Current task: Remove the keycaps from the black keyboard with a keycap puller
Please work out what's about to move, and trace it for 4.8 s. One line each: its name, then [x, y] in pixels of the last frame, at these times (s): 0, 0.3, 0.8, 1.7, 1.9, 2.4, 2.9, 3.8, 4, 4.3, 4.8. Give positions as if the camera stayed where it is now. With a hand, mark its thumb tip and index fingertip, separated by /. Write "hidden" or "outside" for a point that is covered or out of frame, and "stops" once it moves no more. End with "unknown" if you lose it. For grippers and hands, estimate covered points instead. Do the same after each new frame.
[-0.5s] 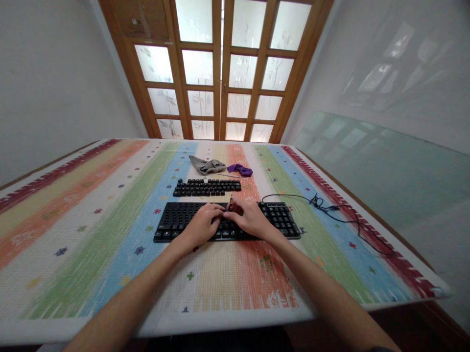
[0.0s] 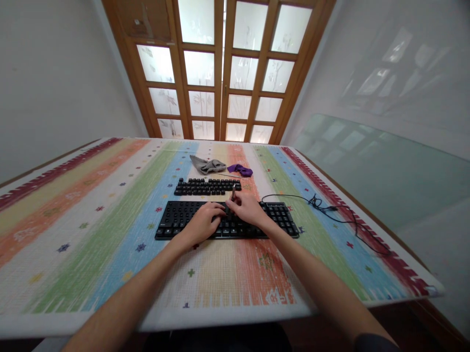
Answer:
small metal keycap puller: [234, 195] [240, 193] [244, 205] [257, 200] [258, 199] [264, 196] [261, 198] [260, 199] [259, 199] stops
black keycap: [230, 213] [232, 213] [235, 212] [237, 215] [236, 213] [232, 194] [229, 192] stops
left hand: [219, 217]/[228, 220] [220, 217]/[227, 213] [234, 227]/[235, 211] [237, 219]/[238, 214] [237, 217]/[237, 214] [230, 196]/[230, 197] [227, 194]/[228, 194] [226, 193]/[227, 193] [226, 193]/[227, 192] [227, 193]/[227, 192] [218, 199]/[221, 201]
right hand: [226, 202]/[231, 206] [229, 199]/[235, 203] [243, 208]/[240, 207] [249, 206]/[247, 205] [248, 205]/[248, 205] [254, 199]/[253, 200] [251, 202]/[251, 203] [249, 204]/[249, 205] [248, 205]/[248, 205] [247, 206]/[248, 208] [245, 208]/[247, 209]

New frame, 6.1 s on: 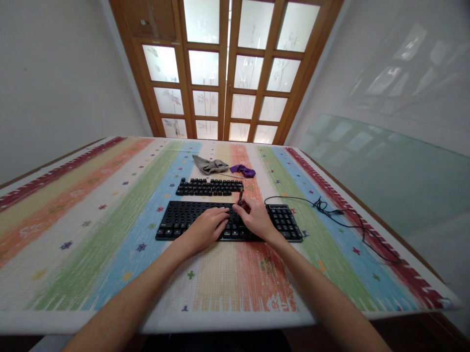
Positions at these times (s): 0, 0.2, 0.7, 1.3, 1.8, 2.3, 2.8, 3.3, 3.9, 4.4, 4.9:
small metal keycap puller: [241, 198] [241, 197] [253, 192] [251, 203] [255, 200] [262, 199] [262, 200] [261, 200] [261, 201] [261, 200] [267, 196]
black keycap: [235, 213] [235, 213] [235, 213] [234, 214] [230, 211] [233, 198] [236, 195] stops
left hand: [228, 221]/[233, 220] [227, 222]/[232, 220] [229, 221]/[234, 212] [234, 225]/[234, 207] [230, 214]/[231, 211] [232, 198]/[234, 199] [235, 197]/[237, 199] [234, 195]/[239, 194] [234, 193]/[237, 192] [230, 193]/[232, 197] [228, 196]/[230, 198]
right hand: [234, 206]/[237, 210] [234, 205]/[236, 209] [244, 197]/[244, 202] [241, 209]/[242, 210] [246, 203]/[247, 206] [253, 202]/[254, 204] [252, 203]/[253, 206] [250, 204]/[251, 207] [250, 205]/[251, 207] [251, 204]/[251, 207] [257, 200]/[259, 203]

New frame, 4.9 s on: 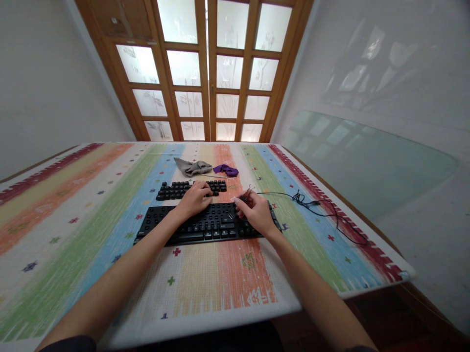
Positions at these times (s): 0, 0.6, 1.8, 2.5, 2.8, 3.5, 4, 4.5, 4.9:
small metal keycap puller: [244, 195] [234, 201] [234, 222] [233, 224] [230, 219] [232, 196] [230, 191] stops
left hand: [210, 197]/[212, 199] [228, 225]/[229, 222] [225, 222]/[228, 223] [227, 222]/[227, 223] [224, 219]/[226, 219] [173, 203]/[174, 201] [141, 199]/[146, 200] stops
right hand: [234, 199]/[237, 202] [234, 205]/[234, 211] [236, 223]/[233, 222] [235, 225]/[233, 222] [232, 221]/[230, 218] [232, 198]/[232, 201] [229, 196]/[230, 199] [228, 196]/[230, 197] [227, 195]/[229, 194]

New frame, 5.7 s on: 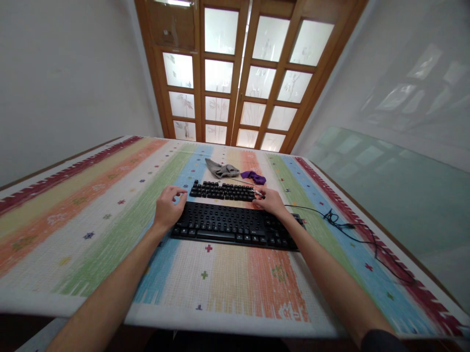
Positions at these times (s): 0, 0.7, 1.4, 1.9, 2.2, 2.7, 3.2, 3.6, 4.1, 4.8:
small metal keycap puller: [258, 194] [245, 195] [244, 195] [242, 195] [240, 195] [241, 195] [258, 194] stops
right hand: [255, 201]/[256, 198] [244, 201]/[243, 198] [242, 201]/[241, 198] [241, 200]/[239, 197] [241, 199]/[238, 199] [239, 200]/[238, 198] [256, 201]/[256, 199] stops

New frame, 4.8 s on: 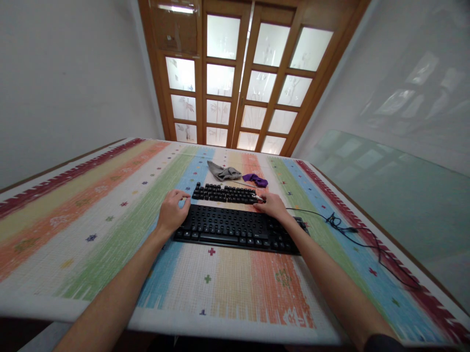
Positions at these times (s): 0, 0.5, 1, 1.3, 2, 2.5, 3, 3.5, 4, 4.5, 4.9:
small metal keycap puller: [259, 198] [260, 197] [260, 198] [260, 199] [257, 198] [252, 200] [258, 198] [258, 198] [256, 198] [255, 198] [247, 194]
right hand: [255, 204]/[259, 204] [257, 203]/[258, 200] [256, 205]/[259, 204] [257, 205]/[259, 205] [254, 203]/[253, 202] [250, 204]/[247, 202] [254, 203]/[257, 198] [254, 203]/[258, 201] [253, 204]/[256, 198] [251, 202]/[254, 199] [241, 197]/[243, 203]

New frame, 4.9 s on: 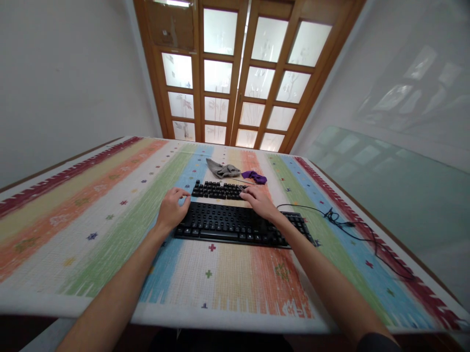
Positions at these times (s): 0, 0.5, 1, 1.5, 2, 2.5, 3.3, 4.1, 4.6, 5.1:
small metal keycap puller: [246, 191] [208, 213] [184, 232] [184, 226] [183, 226] stops
left hand: [187, 198]/[190, 199] [181, 215]/[182, 216] [179, 229]/[177, 231] [180, 228]/[184, 225] [181, 227]/[183, 226] [181, 226]/[183, 226] [181, 226]/[183, 226] [181, 231]/[180, 234] stops
right hand: [241, 194]/[242, 200] [202, 220]/[207, 226] [182, 233]/[185, 226] [186, 228]/[189, 226] [186, 229]/[189, 224] [185, 229]/[189, 223] [185, 230]/[189, 222] [184, 234]/[188, 226] stops

